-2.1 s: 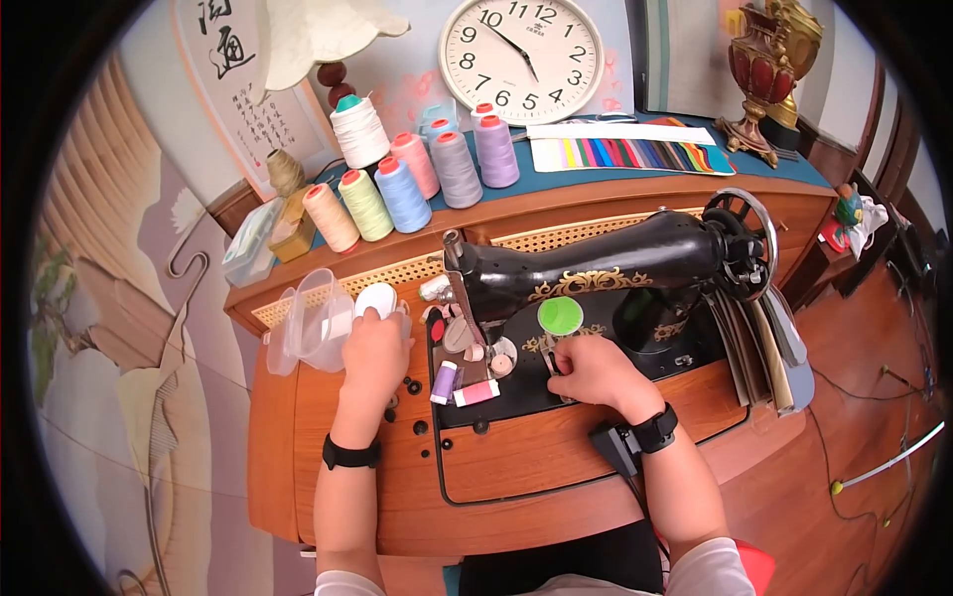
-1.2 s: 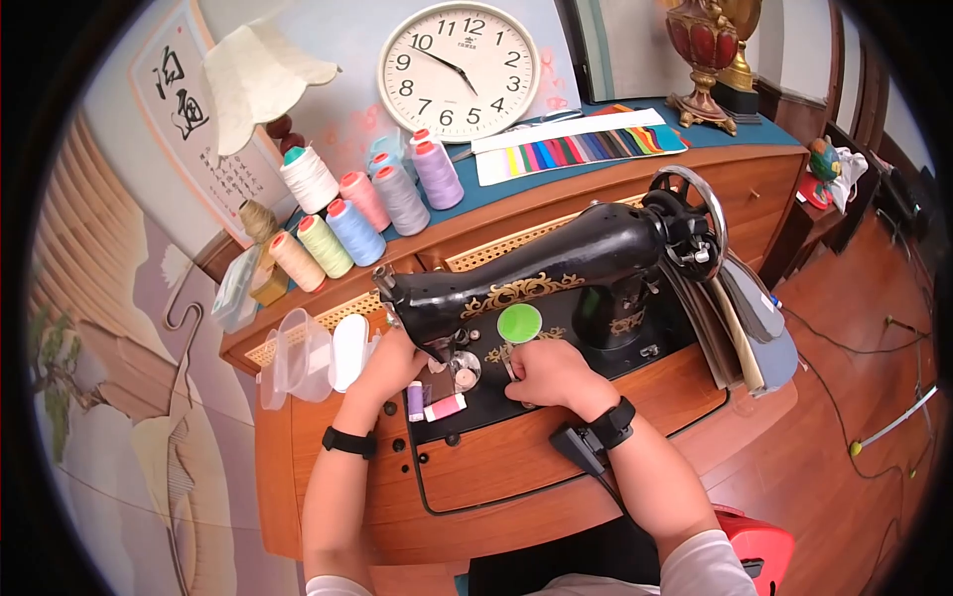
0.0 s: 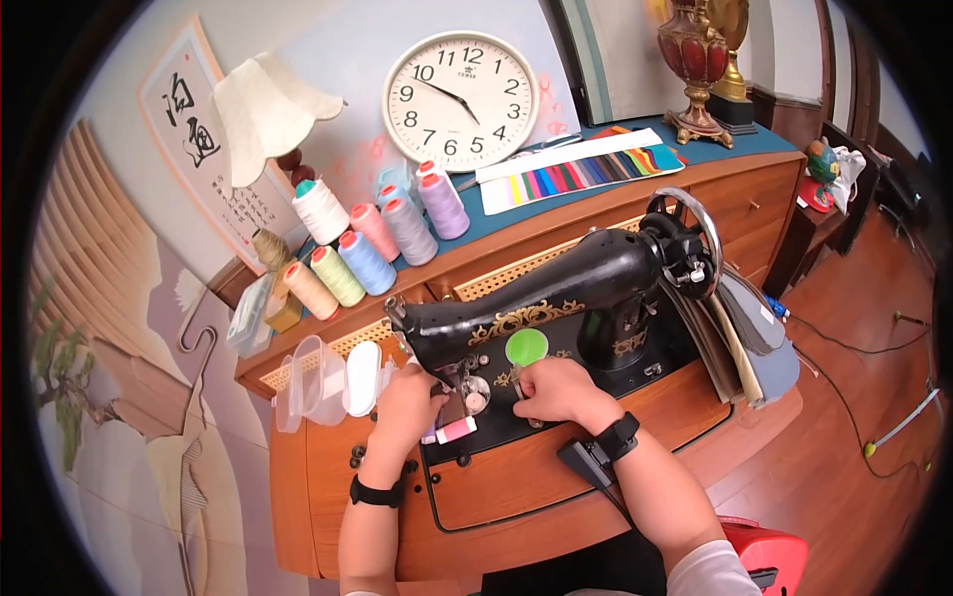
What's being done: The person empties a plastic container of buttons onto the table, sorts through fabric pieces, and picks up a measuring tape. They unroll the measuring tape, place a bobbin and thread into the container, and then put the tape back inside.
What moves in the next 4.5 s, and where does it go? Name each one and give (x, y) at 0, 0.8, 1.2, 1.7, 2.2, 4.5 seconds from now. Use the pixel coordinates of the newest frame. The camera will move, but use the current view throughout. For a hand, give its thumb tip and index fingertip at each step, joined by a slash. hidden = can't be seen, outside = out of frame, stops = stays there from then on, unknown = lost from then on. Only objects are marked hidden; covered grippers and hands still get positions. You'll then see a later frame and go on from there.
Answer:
pink measuring tape: hidden (436, 376) (432, 374) (425, 372) (404, 367) (408, 365)
left hand: (442, 400)/(435, 387) (442, 395)/(439, 384) (443, 398)/(441, 381) (429, 391)/(432, 382) (408, 380)/(404, 383) (393, 344)/(393, 338)

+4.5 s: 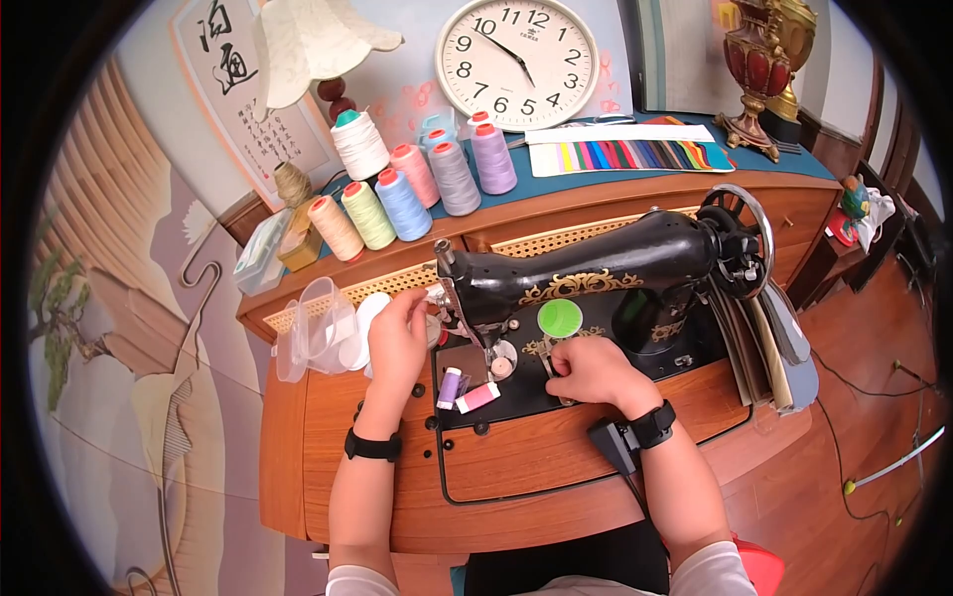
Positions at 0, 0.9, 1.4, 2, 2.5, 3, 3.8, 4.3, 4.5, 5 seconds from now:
pink measuring tape: (433, 328) (422, 324) (422, 324) (447, 324) (433, 317) (410, 303) (417, 314) stops
small white bobbin: hidden hidden hidden hidden hidden (384, 276) (366, 299) (451, 348) (487, 367) (502, 352)
left hand: (422, 304)/(422, 297) (471, 357)/(472, 342) (473, 353)/(469, 344) (449, 326)/(443, 321) (431, 306)/(427, 298) (388, 272)/(392, 263) (394, 286)/(380, 257) (443, 370)/(435, 365) (484, 409)/(479, 406) (491, 363)/(488, 353)

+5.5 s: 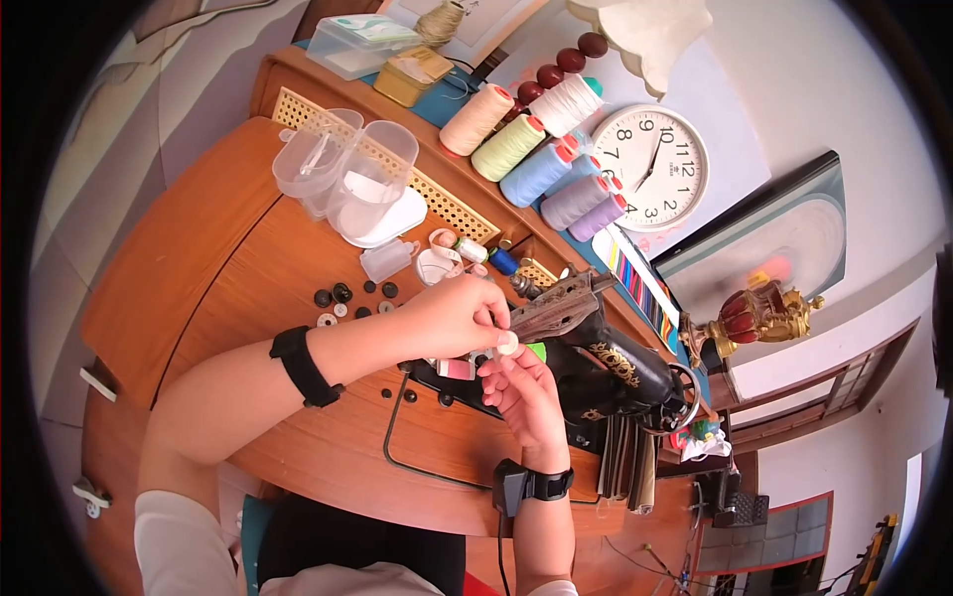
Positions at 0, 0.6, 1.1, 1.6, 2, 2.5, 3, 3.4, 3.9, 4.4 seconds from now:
pink measuring tape: (442, 265) (443, 330) (494, 294) (446, 296) (444, 285) (457, 293) (450, 288) stops
small white bobbin: (508, 343) (474, 253) (478, 255) hidden hidden hidden hidden (436, 200) stops
left hand: (500, 344)/(497, 333) (485, 268)/(480, 238) (482, 238)/(480, 242) (483, 202)/(480, 206) (488, 204)/(486, 210) (469, 231)/(471, 220) (458, 230)/(453, 197) (450, 221)/(447, 186) (455, 222)/(449, 192) (459, 218)/(451, 188)
right hand: (505, 357)/(497, 354) (480, 319)/(473, 321) (555, 292)/(560, 285) (367, 356)/(371, 332) (386, 322)/(403, 328) (507, 278)/(509, 271) (486, 246)/(486, 238) (471, 266)/(472, 269) (448, 274)/(465, 278) (467, 252)/(466, 253)

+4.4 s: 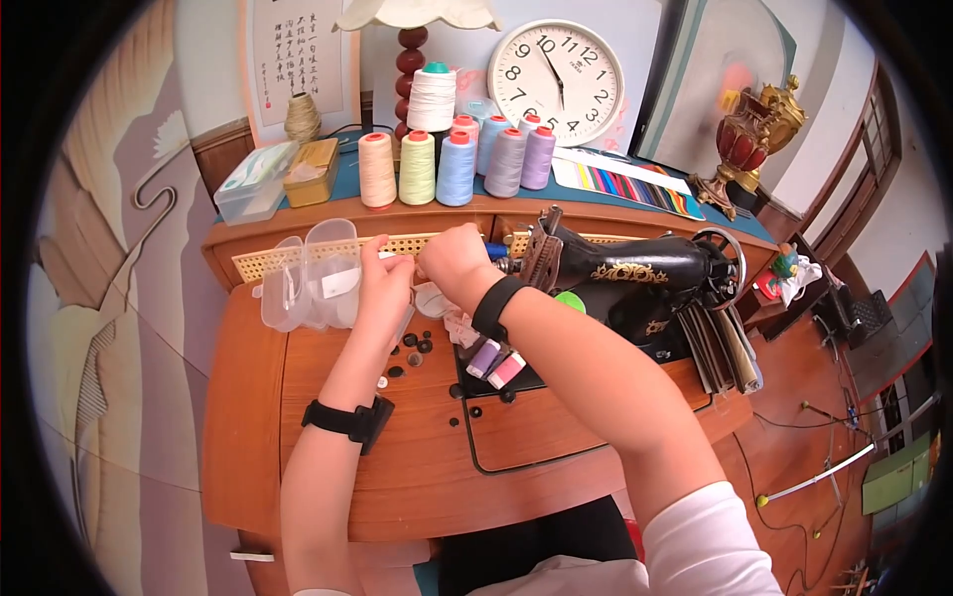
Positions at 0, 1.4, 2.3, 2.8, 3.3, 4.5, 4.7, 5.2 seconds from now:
bundle of fabric swatches on a ring: (740, 349) (740, 349) (741, 350) (740, 347) (744, 334) (674, 437) (664, 436) (640, 441)
left hand: (408, 256)/(390, 237) (428, 290)/(418, 244) (480, 323)/(466, 271) (522, 362)/(517, 313) (548, 383)/(534, 339) (662, 385)/(636, 384) (658, 384)/(633, 385) (648, 426)/(637, 382)
right hand: (443, 272)/(444, 272) (640, 367)/(638, 363) (735, 337)/(737, 324) (733, 336)/(734, 334) (756, 325)/(748, 333) (673, 466)/(676, 444) (680, 473)/(673, 441) (659, 391)/(660, 357)

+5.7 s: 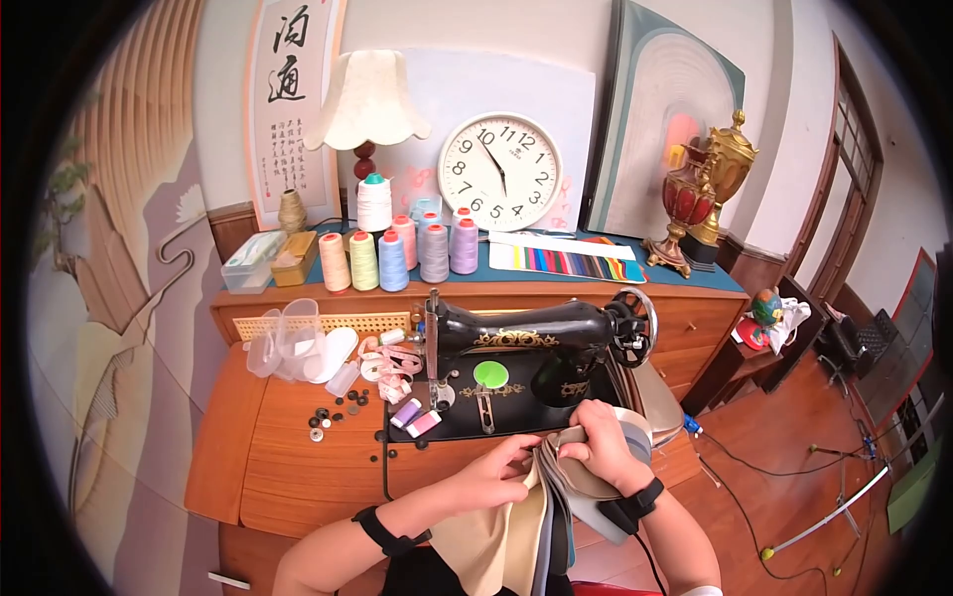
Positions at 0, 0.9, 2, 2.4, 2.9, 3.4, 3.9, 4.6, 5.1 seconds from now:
bundle of fabric swatches on a ring: (545, 499) (527, 482) (499, 463) (500, 468) (500, 472) (494, 482) (494, 487) (494, 481) (491, 470)
left hand: (524, 492)/(540, 442) (522, 471)/(544, 446) (499, 432)/(496, 399) (503, 449)/(504, 417) (524, 410)/(525, 391) (512, 411)/(500, 410) (512, 416)/(498, 410) (501, 410)/(498, 405) (498, 395)/(490, 395)
right hand: (553, 455)/(577, 430) (567, 428)/(607, 440) (507, 404)/(522, 396) (518, 403)/(520, 406) (525, 411)/(524, 404) (524, 421)/(522, 417) (534, 415)/(535, 412) (509, 402)/(514, 421) (536, 384)/(542, 413)

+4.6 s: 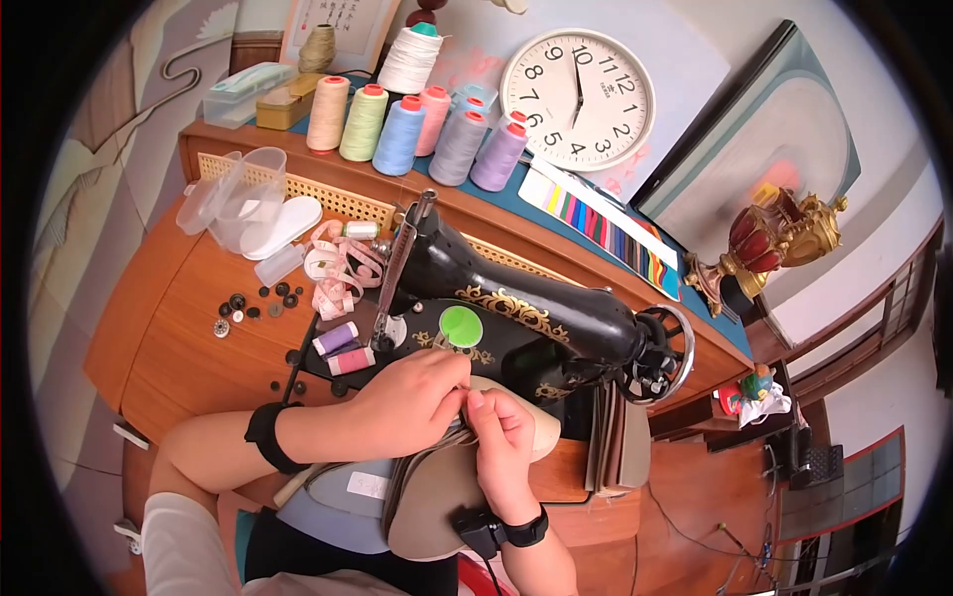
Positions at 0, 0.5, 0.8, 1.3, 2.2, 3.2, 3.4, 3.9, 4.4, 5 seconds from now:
bundle of fabric swatches on a ring: (410, 492) (411, 479) (413, 481) (428, 477) stops
left hand: (456, 397)/(455, 390) (461, 375)/(450, 370) (477, 435)/(483, 345) (472, 448)/(490, 360) (474, 433)/(498, 377) (469, 419)/(490, 374) (470, 425)/(475, 394) (477, 425)/(505, 401) (477, 422)/(461, 408) (472, 407)/(463, 400)
right hand: (472, 395)/(468, 422) (520, 393)/(509, 430) (524, 382)/(508, 414) (552, 379)/(529, 417) (513, 398)/(496, 422) (502, 394)/(491, 408) (502, 393)/(483, 419) (537, 401)/(505, 427) (502, 406)/(495, 434) (507, 419)/(499, 445)

